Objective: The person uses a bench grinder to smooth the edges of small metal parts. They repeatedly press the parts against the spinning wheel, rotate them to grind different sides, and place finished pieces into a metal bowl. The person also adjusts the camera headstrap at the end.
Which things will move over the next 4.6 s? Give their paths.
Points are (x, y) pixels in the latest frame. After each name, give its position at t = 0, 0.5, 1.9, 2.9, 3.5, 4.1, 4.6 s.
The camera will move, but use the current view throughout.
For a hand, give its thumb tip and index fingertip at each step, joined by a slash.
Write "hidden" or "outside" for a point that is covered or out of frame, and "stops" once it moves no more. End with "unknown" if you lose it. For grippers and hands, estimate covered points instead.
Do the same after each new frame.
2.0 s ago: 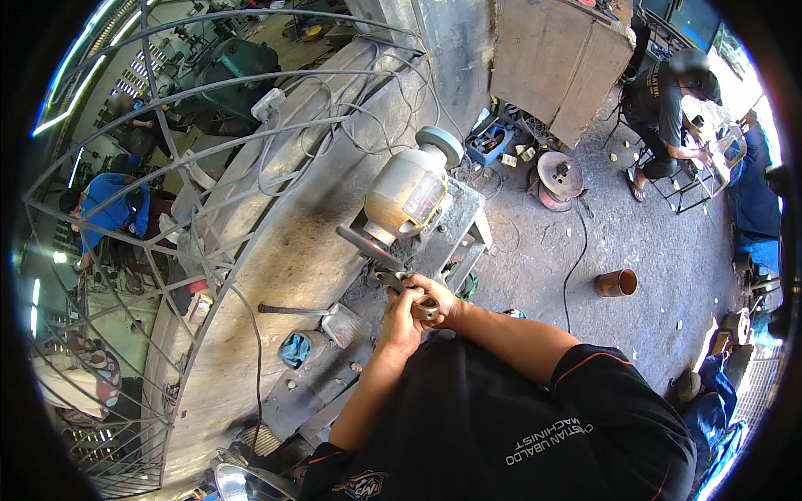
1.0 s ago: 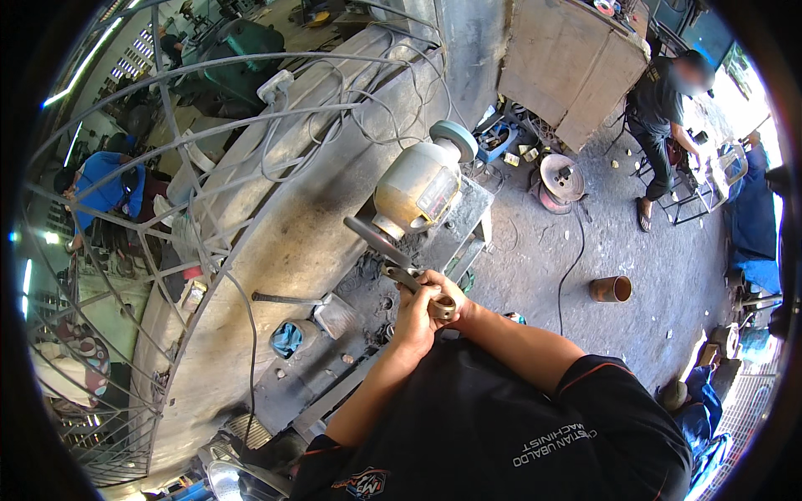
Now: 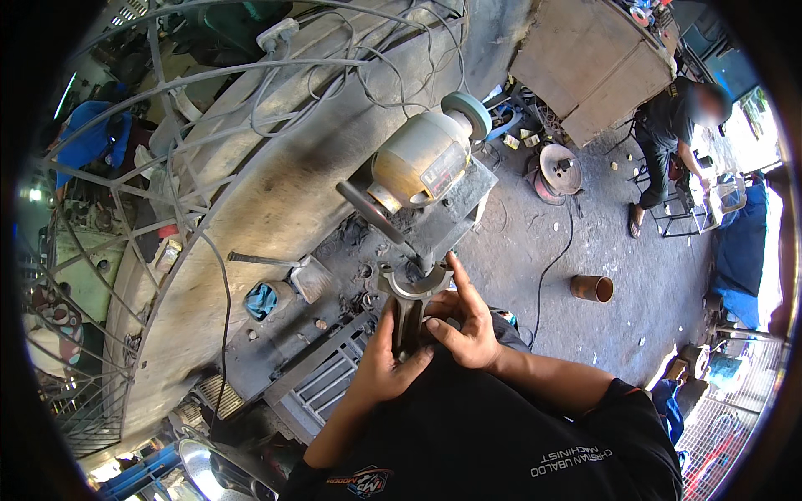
metal connecting rod: (409, 313) (375, 346) (351, 268) (365, 266) (402, 275) (428, 281) (421, 275)
left hand: (430, 347)/(408, 293) (363, 373)/(413, 333) (348, 257)/(370, 260) (366, 254)/(388, 257) (395, 260)/(423, 265) (419, 272)/(450, 278) (409, 264)/(438, 268)
right hand: (430, 329)/(450, 258) (416, 350)/(431, 275) (382, 255)/(380, 257) (390, 251)/(387, 254) (421, 260)/(406, 255) (443, 266)/(421, 259) (410, 283)/(443, 274)

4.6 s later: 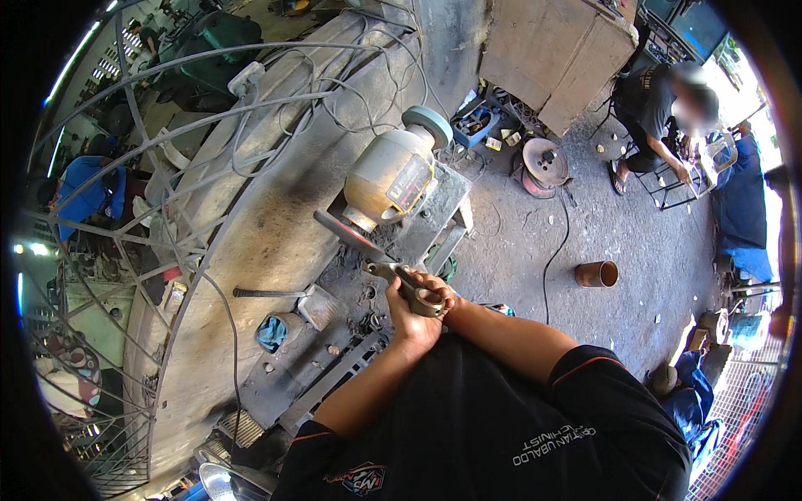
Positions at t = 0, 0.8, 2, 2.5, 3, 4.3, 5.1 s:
metal connecting rod: (409, 287) (414, 287) (376, 331) (387, 371) (355, 397) outside outside
left hand: (392, 278)/(420, 277) (401, 280)/(428, 284) (394, 361)/(376, 332) (378, 381)/(349, 342) (371, 420)/(333, 395) outside outside
right hand: (402, 296)/(433, 283) (421, 283)/(406, 271) (358, 371)/(344, 344) (350, 412)/(320, 392) (366, 441)/(299, 434) (382, 469)/(323, 461) (398, 470)/(351, 467)

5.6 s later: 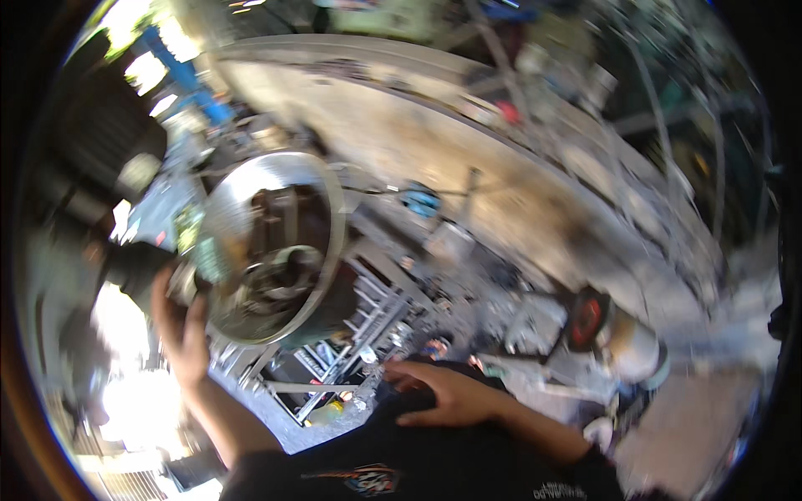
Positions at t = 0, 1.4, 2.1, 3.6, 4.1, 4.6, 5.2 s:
curved metal connecting rod cap: (187, 283) (545, 360) stops
left hand: (198, 294)/(172, 268) (552, 346)/(552, 357) (554, 344)/(552, 354) (551, 342)/(550, 355) (546, 339)/(555, 350) (550, 343)/(542, 355) (554, 346)/(543, 354)
right hand: (401, 424)/(389, 367) (551, 363)/(543, 357) (555, 361)/(546, 355) (556, 360)/(543, 357) (538, 356)/(549, 350) (550, 360)/(542, 353) (550, 362)/(540, 356)

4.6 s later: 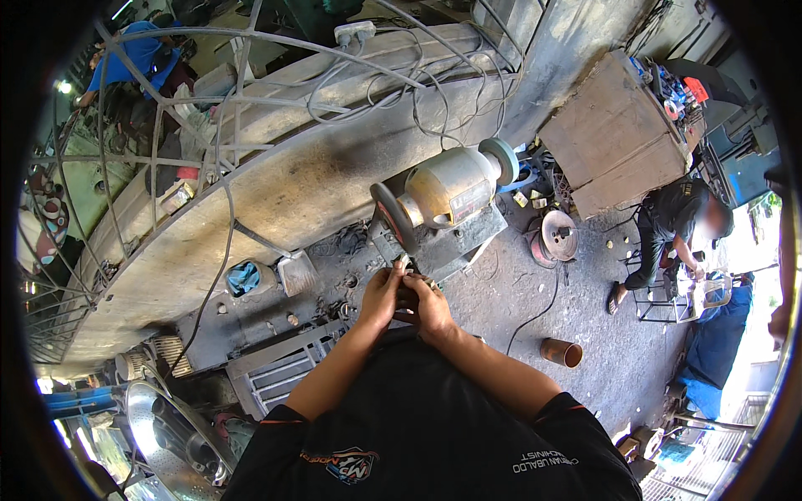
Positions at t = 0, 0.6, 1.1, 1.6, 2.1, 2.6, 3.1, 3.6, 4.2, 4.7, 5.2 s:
curved metal connecting rod cap: (412, 274) (407, 274) (410, 280) (412, 274) (413, 275) (416, 275) (407, 270) (393, 285) (390, 276) stops
left hand: (396, 266)/(406, 276) (401, 263)/(407, 274) (390, 274)/(407, 271) (397, 268)/(412, 274) (401, 267)/(416, 275) (399, 266)/(420, 275) (394, 263)/(414, 272) (378, 293)/(377, 270) (399, 290)/(383, 272) stops
right hand: (409, 277)/(399, 279) (413, 276)/(403, 282) (404, 289)/(403, 272) (410, 283)/(404, 278) (411, 282)/(405, 285) (408, 281)/(409, 285) (403, 278)/(402, 283) (391, 288)/(397, 282) (395, 271)/(386, 265) stops

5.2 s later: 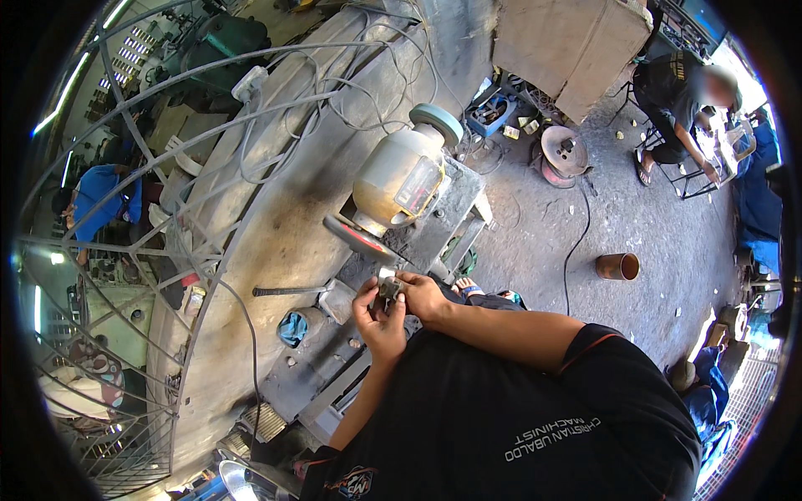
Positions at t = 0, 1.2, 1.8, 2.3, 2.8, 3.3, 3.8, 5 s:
curved metal connecting rod cap: (387, 284) (385, 290) (390, 285) (383, 286) (384, 280) (383, 281) (381, 282) (406, 264)
left hand: (400, 300)/(375, 291) (397, 299)/(374, 285) (400, 299)/(378, 284) (395, 299)/(372, 287) (395, 292)/(372, 283) (396, 292)/(373, 284) (392, 296)/(369, 289) (392, 274)/(398, 278)
right hand: (390, 279)/(384, 278) (390, 278)/(386, 276) (396, 278)/(390, 277) (389, 278)/(385, 277) (389, 275)/(385, 273) (389, 276)/(383, 275) (388, 277)/(383, 277) (412, 238)/(411, 236)

